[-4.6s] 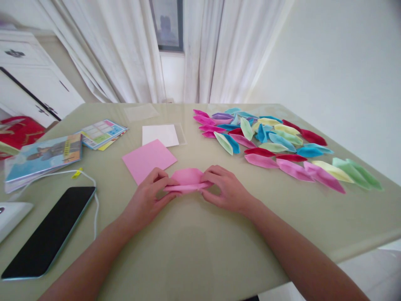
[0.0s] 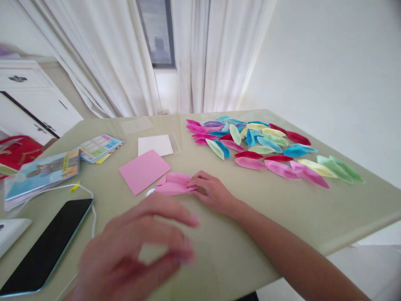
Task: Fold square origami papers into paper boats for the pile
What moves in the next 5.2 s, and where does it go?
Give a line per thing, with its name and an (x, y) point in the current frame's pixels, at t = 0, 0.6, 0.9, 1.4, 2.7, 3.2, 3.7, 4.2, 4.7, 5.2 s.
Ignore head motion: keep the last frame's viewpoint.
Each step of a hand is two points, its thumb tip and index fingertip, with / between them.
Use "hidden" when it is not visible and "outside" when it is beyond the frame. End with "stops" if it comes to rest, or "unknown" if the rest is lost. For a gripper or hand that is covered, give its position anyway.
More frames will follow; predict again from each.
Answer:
left hand: (166, 225)/(169, 222) (166, 191)/(169, 184) (167, 193)/(171, 186) (167, 196)/(171, 194) (166, 195)/(172, 194) (166, 193)/(171, 183) (172, 199)/(179, 195) (173, 199)/(179, 191) (175, 200)/(180, 194) (179, 202)/(181, 197)
right hand: (192, 192)/(187, 190) (194, 189)/(189, 184) (197, 189)/(191, 184) (195, 191)/(189, 186) (194, 193)/(189, 191) (192, 195)/(186, 190) (188, 199)/(185, 199) (187, 203)/(182, 205) (186, 200)/(183, 198) (187, 201)/(183, 199)

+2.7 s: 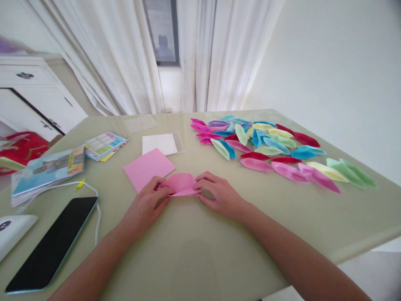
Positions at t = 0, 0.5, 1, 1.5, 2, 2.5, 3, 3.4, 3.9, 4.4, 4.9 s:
pink paper boat: (181, 185) (180, 183) (180, 184) (181, 186) (179, 186) (176, 189) (184, 207) (183, 206) (183, 212) stops
left hand: (169, 195)/(176, 194) (170, 193)/(175, 183) (176, 199)/(183, 195) (177, 199)/(183, 192) (179, 200)/(184, 194) (183, 202)/(185, 197) (178, 200)/(184, 199) (177, 200)/(186, 197) (182, 206)/(188, 205) (183, 206)/(186, 211) (181, 204)/(184, 208)
right hand: (198, 194)/(193, 192) (197, 196)/(191, 190) (192, 200)/(190, 199) (191, 204)/(187, 206) (191, 200)/(187, 198) (191, 202)/(187, 200) (188, 210)/(189, 204) (188, 212)/(182, 204) (187, 209)/(189, 206) (188, 207)/(190, 203) (189, 202)/(190, 202)

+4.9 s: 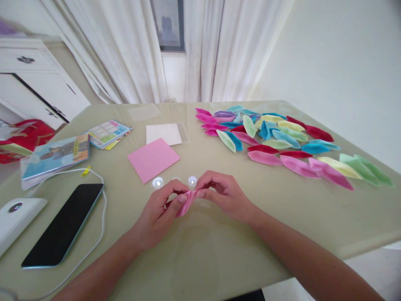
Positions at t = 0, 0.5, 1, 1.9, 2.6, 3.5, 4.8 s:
pink paper boat: (187, 202) (188, 206) (186, 208) (189, 171) (190, 173) (191, 181) (190, 176)
left hand: (187, 193)/(190, 198) (189, 198)/(187, 213) (191, 199)/(191, 207) (175, 181)/(173, 174) (174, 182)/(180, 181) (183, 191)/(186, 193) (175, 180)/(178, 182)
right hand: (196, 193)/(196, 192) (195, 195)/(194, 194) (195, 196)/(193, 195) (212, 177)/(211, 175) (206, 178)/(203, 178) (199, 187)/(200, 190) (204, 179)/(206, 179)

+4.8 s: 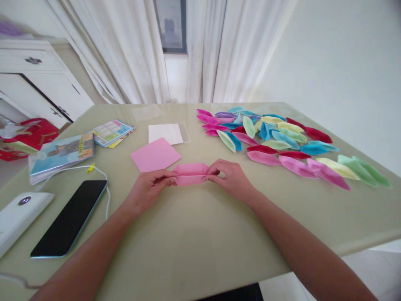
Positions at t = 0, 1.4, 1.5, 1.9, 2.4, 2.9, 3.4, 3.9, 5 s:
left hand: (176, 178)/(179, 179) (176, 177)/(178, 178) (175, 176)/(176, 175) (188, 195)/(195, 186) (177, 178)/(179, 178) (180, 180)/(182, 182) (183, 182)/(183, 183) (183, 181)/(182, 183) (179, 182)/(183, 180)
right hand: (204, 178)/(206, 177) (207, 173)/(207, 175) (208, 170)/(207, 169) (199, 194)/(198, 185) (206, 178)/(197, 175) (203, 174)/(199, 179) (204, 176)/(206, 184) (202, 179)/(206, 180) (202, 187)/(199, 180)

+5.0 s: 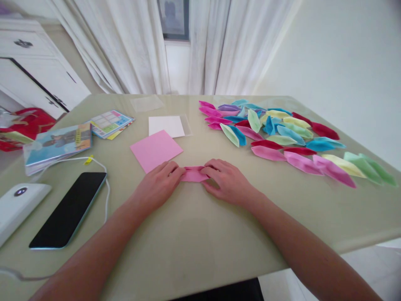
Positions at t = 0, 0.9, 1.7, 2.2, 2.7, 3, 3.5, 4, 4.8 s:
pink paper boat: (194, 174) (194, 174) (191, 174) (192, 183) (193, 186) (214, 144) (297, 125) stops
pink square paper sheet: (156, 150) (156, 150) (156, 150) (156, 150) (156, 150) (156, 150) (159, 151) (175, 156) (221, 147)
clear plastic sleeve with white card: (168, 126) (168, 126) (168, 126) (168, 126) (168, 126) (168, 126) (168, 126) (171, 136) (162, 145)
left hand: (180, 176)/(184, 174) (171, 180)/(184, 176) (181, 178)/(178, 178) (179, 187)/(171, 189) (171, 186)/(166, 192) (161, 152)/(164, 150) (161, 162)/(158, 156) (169, 165)/(172, 161) (166, 166)/(162, 154)
right hand: (204, 181)/(201, 175) (207, 175)/(203, 176) (206, 174)/(205, 177) (213, 179)/(214, 179) (217, 175)/(219, 179) (231, 143)/(230, 145) (206, 171)/(201, 164) (201, 178)/(202, 148) (229, 143)/(226, 148)

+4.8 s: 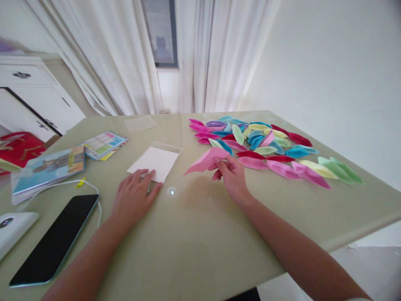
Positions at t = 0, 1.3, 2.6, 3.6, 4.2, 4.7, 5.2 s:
pink square paper sheet: (208, 161) (196, 161) (185, 179) (184, 178) (183, 178) (180, 166) (183, 176)
clear plastic sleeve with white card: (155, 163) (129, 159) (130, 164) stops
left hand: (159, 183)/(155, 172) (135, 172)/(136, 171) (168, 188)/(171, 180) (168, 187)/(170, 179) (168, 186)/(169, 179) (167, 186)/(163, 188) (172, 185)/(168, 188)
right hand: (215, 157)/(213, 162) (211, 161)/(210, 167) (204, 181)/(201, 175) (205, 181)/(201, 176) (205, 182)/(201, 176) (204, 176)/(202, 169) (204, 172)/(207, 181)

